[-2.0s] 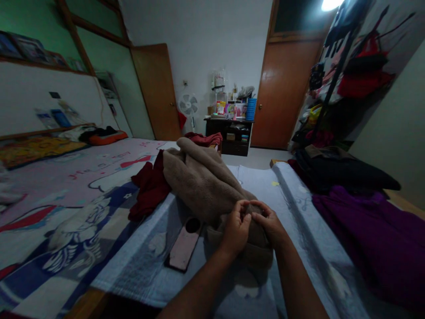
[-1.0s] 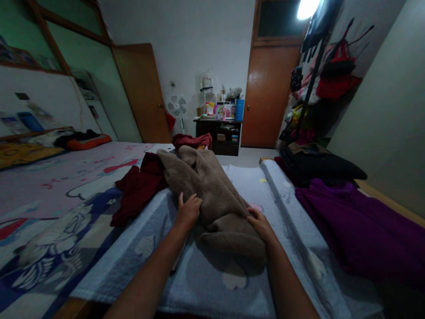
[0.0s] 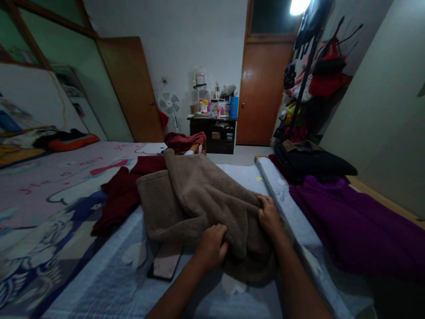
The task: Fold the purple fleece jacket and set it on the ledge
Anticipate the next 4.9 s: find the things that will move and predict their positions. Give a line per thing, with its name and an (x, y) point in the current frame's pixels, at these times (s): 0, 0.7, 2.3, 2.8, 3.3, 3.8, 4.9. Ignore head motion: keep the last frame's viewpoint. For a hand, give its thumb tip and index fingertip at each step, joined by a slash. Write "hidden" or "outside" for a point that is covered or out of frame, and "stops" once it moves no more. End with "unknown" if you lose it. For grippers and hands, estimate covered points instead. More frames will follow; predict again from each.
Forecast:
brown fleece jacket: (207, 209) (209, 211) (214, 213) (216, 216) (215, 217) (225, 208) (221, 219)
left hand: (224, 244)/(228, 238) (217, 237)/(221, 216) (230, 224)/(238, 213) (219, 182)/(209, 177) (213, 183)/(210, 179) (213, 166)/(204, 157) (196, 218)/(207, 197)
right hand: (261, 211)/(255, 198) (256, 213)/(253, 203) (254, 202)/(251, 200) (254, 203)/(250, 199) (251, 209)/(247, 202) (259, 174)/(255, 173) (280, 232)/(280, 225)

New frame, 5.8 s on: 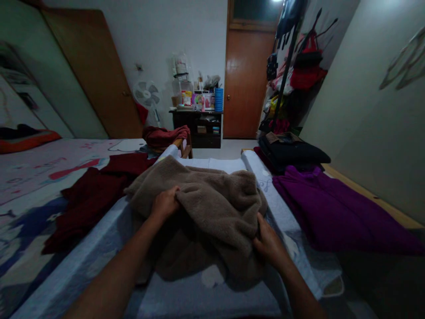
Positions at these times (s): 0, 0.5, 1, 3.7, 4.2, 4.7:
brown fleece jacket: (203, 215) (205, 200) (206, 202) (200, 201) stops
left hand: (181, 198)/(182, 193) (192, 183)/(188, 178) (219, 233)/(222, 207) (179, 189)/(169, 169) (178, 201)/(169, 182) (186, 246)/(203, 221)
right hand: (253, 234)/(253, 209) (254, 185)/(257, 165) (249, 188)/(249, 181) (230, 183)/(238, 173) unknown

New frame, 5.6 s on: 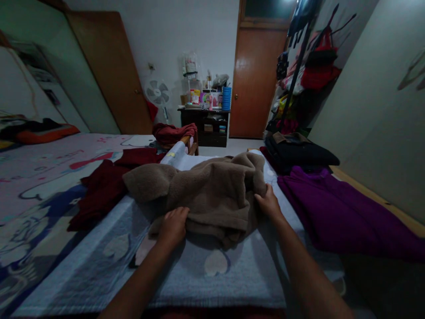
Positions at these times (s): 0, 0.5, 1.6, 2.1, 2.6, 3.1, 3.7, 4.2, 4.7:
left hand: (180, 223)/(192, 211) (225, 227)/(235, 219) (203, 209)/(203, 202) (212, 215)/(208, 202) (204, 217)/(213, 205) (218, 235)/(230, 225) (219, 237)/(226, 223) (218, 224)/(223, 225) (210, 214)/(208, 211)
right hand: (255, 194)/(263, 182) (253, 219)/(257, 197) (223, 222)/(236, 198) (226, 221)/(229, 199) (261, 195)/(282, 184) (260, 176)/(260, 169) (265, 170)/(263, 160) (252, 192)/(256, 177) (242, 202)/(245, 194)

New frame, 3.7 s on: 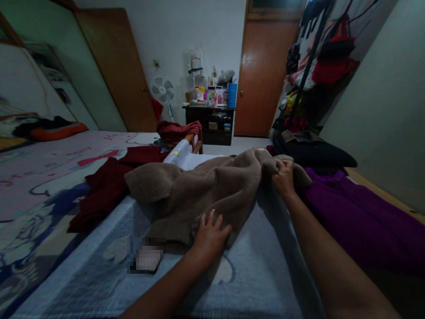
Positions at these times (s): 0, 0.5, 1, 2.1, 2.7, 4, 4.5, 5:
brown fleece jacket: (209, 197) (210, 196) (209, 195) (210, 196) (211, 200) (215, 214) (217, 215) (217, 210)
left hand: (223, 242)/(231, 227) (222, 229)/(228, 229) (214, 218)/(212, 215) (218, 223)/(216, 218) (213, 218)/(212, 214) (232, 268)/(238, 248) (196, 187)/(198, 181) (202, 171)/(197, 169)
right hand: (274, 172)/(272, 160) (260, 195)/(263, 178) (249, 206)/(252, 197) (246, 208)/(244, 214) (241, 208)/(236, 203) (250, 216)/(251, 200) (251, 206)/(250, 208) (246, 192)/(246, 192)

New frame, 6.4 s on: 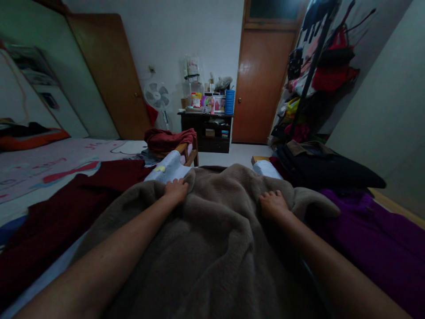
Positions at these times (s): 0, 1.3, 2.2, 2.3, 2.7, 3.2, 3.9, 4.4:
brown fleece jacket: (212, 244) (212, 234) (214, 232) (214, 232) (215, 223) (215, 227) stops
left hand: (184, 193)/(188, 188) (195, 177)/(192, 174) (197, 176)/(193, 177) (196, 175)/(192, 176) (192, 162)/(194, 160) (209, 184)/(205, 176) unknown
right hand: (264, 206)/(260, 202) (246, 176)/(251, 170) (244, 177)/(248, 180) (245, 178)/(248, 180) (254, 165)/(253, 165) (232, 183)/(238, 176) (239, 182)/(244, 180) (240, 183)/(245, 180)

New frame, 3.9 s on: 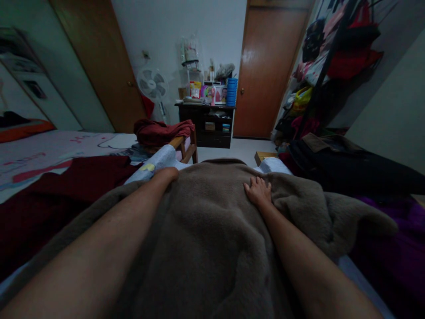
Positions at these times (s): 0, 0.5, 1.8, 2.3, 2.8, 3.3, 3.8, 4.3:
brown fleece jacket: (214, 239) (214, 240) (212, 239) (209, 244) (209, 248) (209, 264) (207, 291) outside
right hand: (245, 184)/(251, 180) (246, 184)/(251, 181) (247, 185)/(251, 181) (248, 191)/(250, 183) (275, 193)/(272, 188) (257, 218)/(253, 212) (275, 256)/(267, 244) (334, 299)/(322, 283)

